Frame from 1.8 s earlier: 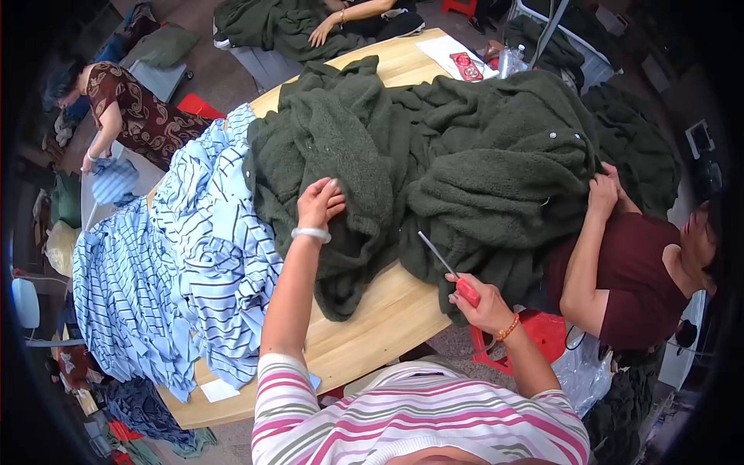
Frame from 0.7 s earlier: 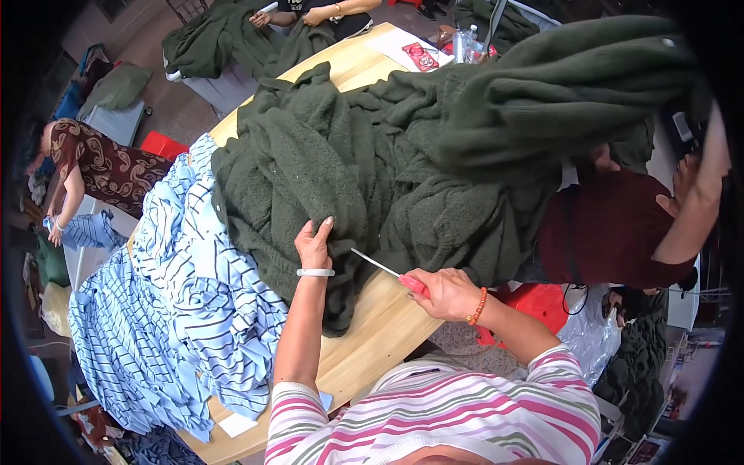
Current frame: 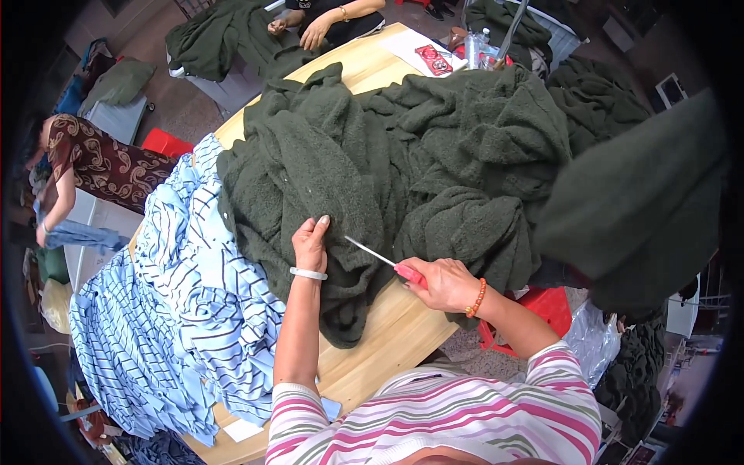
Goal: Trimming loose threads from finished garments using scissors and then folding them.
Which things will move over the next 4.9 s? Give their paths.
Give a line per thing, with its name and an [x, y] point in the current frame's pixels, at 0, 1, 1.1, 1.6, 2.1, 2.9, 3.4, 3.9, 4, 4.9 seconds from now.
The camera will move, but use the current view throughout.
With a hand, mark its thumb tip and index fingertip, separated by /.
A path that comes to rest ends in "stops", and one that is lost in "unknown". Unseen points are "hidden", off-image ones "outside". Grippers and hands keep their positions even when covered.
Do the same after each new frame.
red-handled tool with metal nozzle: [398, 269] [383, 254] [392, 266] [426, 282] [447, 296] [427, 306] [403, 296] [392, 281] [387, 276] [363, 252]
dark green knit cardigan: [305, 195] [303, 195] [304, 196] [303, 206] [321, 203] [314, 208] [311, 208] [311, 208] [312, 207] [316, 213]
left hand: [326, 217]/[325, 221] [316, 204]/[316, 202] [321, 209]/[320, 205] [349, 269]/[351, 264] [264, 217]/[251, 234] [346, 257]/[335, 243] [345, 247]/[343, 247] [329, 224]/[327, 218] [329, 226]/[328, 221] [313, 207]/[311, 206]
right hand: [411, 284]/[408, 265] [393, 272]/[394, 256] [404, 285]/[403, 267] [432, 299]/[430, 281] [453, 314]/[452, 295] [434, 322]/[430, 304] [414, 313]/[415, 296] [401, 297]/[400, 280] [399, 292]/[400, 278] [376, 270]/[376, 256]

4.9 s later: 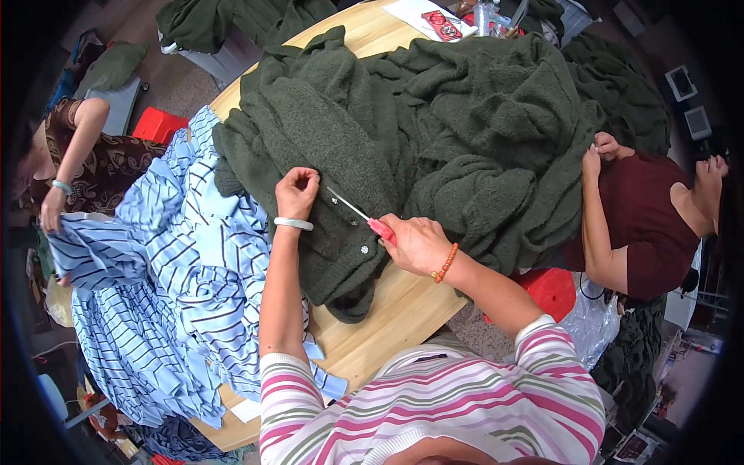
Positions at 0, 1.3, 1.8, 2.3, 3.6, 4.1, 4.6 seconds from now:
red-handled tool with metal nozzle: [371, 222] [417, 295] [534, 165] [608, 41] [425, 319] [441, 319] [439, 317]
dark green knit cardigan: [320, 180] [339, 201] [430, 299] [550, 125] [534, 173] stops
dark green knit cardigan: hidden hidden hidden [345, 230] [335, 202] [339, 200] [342, 196]
left hand: [316, 174]/[314, 173] [315, 291]/[312, 274] [454, 431]/[479, 413] [504, 300]/[525, 276] [365, 291]/[369, 289] [350, 274]/[362, 264] [354, 271]/[366, 264]
right hand: [385, 241]/[385, 225] [436, 307]/[429, 294] [452, 269]/[432, 249] [590, 57]/[582, 50] [440, 329]/[434, 311] [455, 333]/[448, 314] [451, 329]/[446, 313]

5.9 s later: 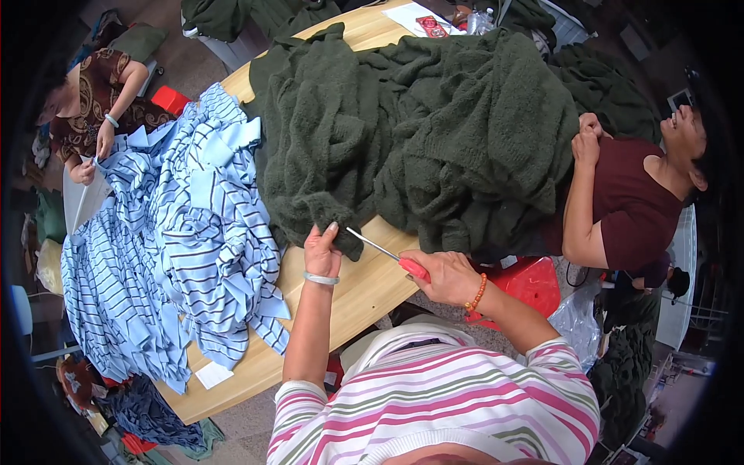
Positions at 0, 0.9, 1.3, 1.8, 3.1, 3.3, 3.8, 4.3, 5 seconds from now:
red-handled tool with metal nozzle: [401, 260] [397, 259] [402, 281] [406, 262] [419, 228] [421, 232] [434, 219] [412, 201] [398, 242]
dark green knit cardigan: [320, 139] [321, 142] [319, 140] [326, 137] [273, 133] [284, 134] [303, 98] [289, 196] [311, 229]
left hand: [334, 225]/[330, 210] [347, 236]/[349, 222] [338, 241]/[329, 217] [352, 220]/[333, 203] [175, 196]/[155, 196] [290, 192]/[286, 151] [229, 106]/[223, 88] [174, 148]/[164, 129] [292, 301]/[289, 298]
right hand: [414, 275]/[406, 255] [412, 274]/[407, 255] [421, 292]/[414, 278] [420, 276]/[412, 256] [424, 241]/[420, 226] [428, 245]/[425, 228] [438, 237]/[438, 217] [414, 221]/[414, 192] [407, 258]/[399, 236]

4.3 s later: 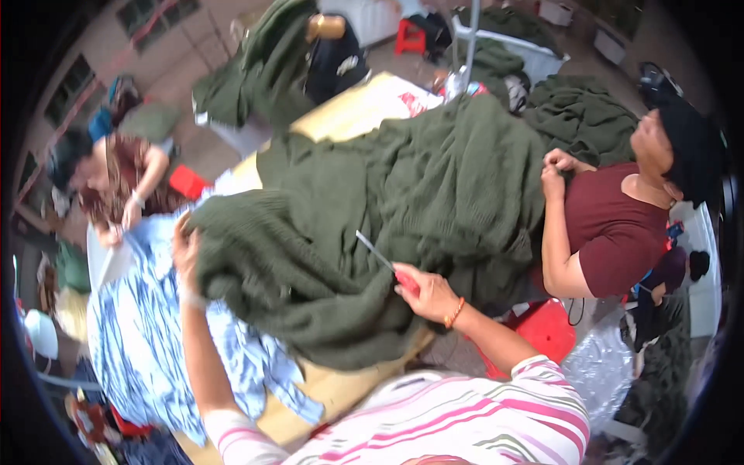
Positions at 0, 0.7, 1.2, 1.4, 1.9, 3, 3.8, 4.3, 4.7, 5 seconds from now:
red-handled tool with metal nozzle: [396, 272] [391, 308] [379, 330] [386, 319] [375, 321] [394, 319] [401, 331] [400, 343] [399, 330] [399, 325]
dark green knit cardigan: [296, 273] [320, 301] [316, 300] [318, 294] [319, 292] [322, 292] [323, 304] stops
left hand: [200, 232]/[191, 215] [305, 362]/[303, 360] [305, 298]/[301, 292] [305, 290]/[305, 288] [320, 292]/[321, 291] [346, 299]/[344, 300] [349, 323]/[349, 318] [356, 321]/[357, 320] [364, 326]/[362, 326] [344, 298]/[341, 293]
right hand: [399, 289]/[398, 265] [400, 321]/[392, 303] [391, 341]/[381, 325] [397, 330]/[387, 312] [386, 332]/[381, 316] [403, 330]/[399, 316] [413, 341]/[408, 328] [414, 353]/[411, 342] [412, 342]/[407, 329] [410, 336]/[403, 320]

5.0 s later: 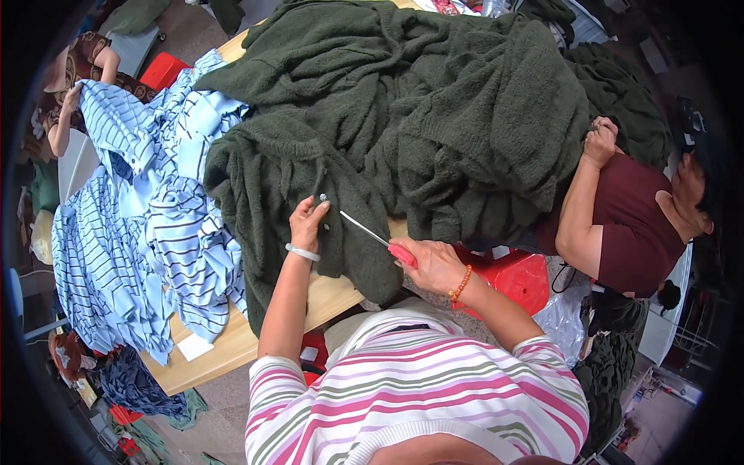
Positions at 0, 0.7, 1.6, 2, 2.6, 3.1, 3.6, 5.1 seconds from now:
red-handled tool with metal nozzle: [391, 246] [390, 239] [390, 232] [374, 239] [386, 234] [397, 229] [404, 242] [398, 274]
dark green knit cardigan: [300, 206] [299, 199] [302, 203] [296, 208] [293, 195] [301, 209] [299, 204] [351, 180]
left hand: [326, 203]/[323, 196] [322, 199]/[309, 195] [273, 203]/[247, 190] [274, 209]/[274, 201] [313, 187]/[311, 185] [321, 212]/[318, 202] [338, 213]/[333, 204] [376, 274]/[376, 262]
right hand: [401, 262]/[397, 242] [398, 254]/[395, 236] [397, 250]/[393, 231] [386, 255]/[379, 235] [398, 252]/[396, 232] [403, 246]/[403, 227] [411, 257]/[408, 239] [408, 289]/[404, 272]

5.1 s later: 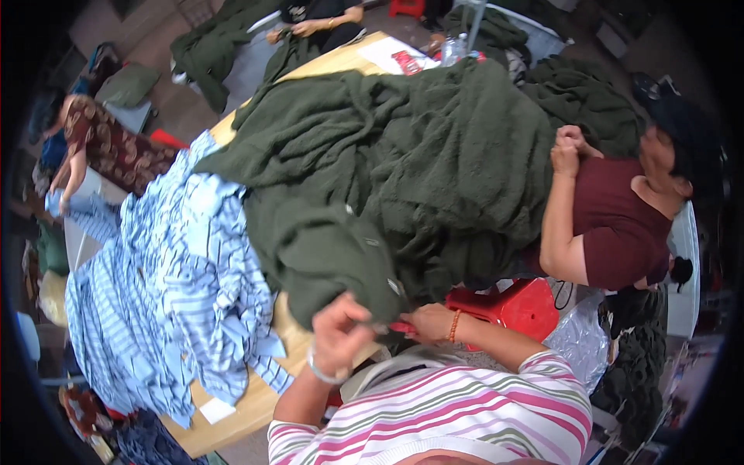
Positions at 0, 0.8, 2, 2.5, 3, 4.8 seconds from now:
red-handled tool with metal nozzle: [399, 327] [504, 175] [403, 257] [413, 276] [414, 281] [335, 205]
dark green knit cardigan: [331, 256] [524, 94] [455, 139] stops
dark green knit cardigan: [302, 128] [302, 128] [290, 225] [292, 216] [295, 217] [284, 234]
left hand: [370, 328]/[367, 318] [467, 137]/[469, 128] [331, 362]/[326, 356] [347, 233]/[345, 227] [335, 239]/[313, 231] [261, 327]/[255, 322]
right hand: [410, 338]/[404, 324] [501, 191]/[503, 175] [410, 271]/[403, 252] [418, 292]/[413, 272] [421, 296]/[415, 276] [338, 216]/[336, 197]

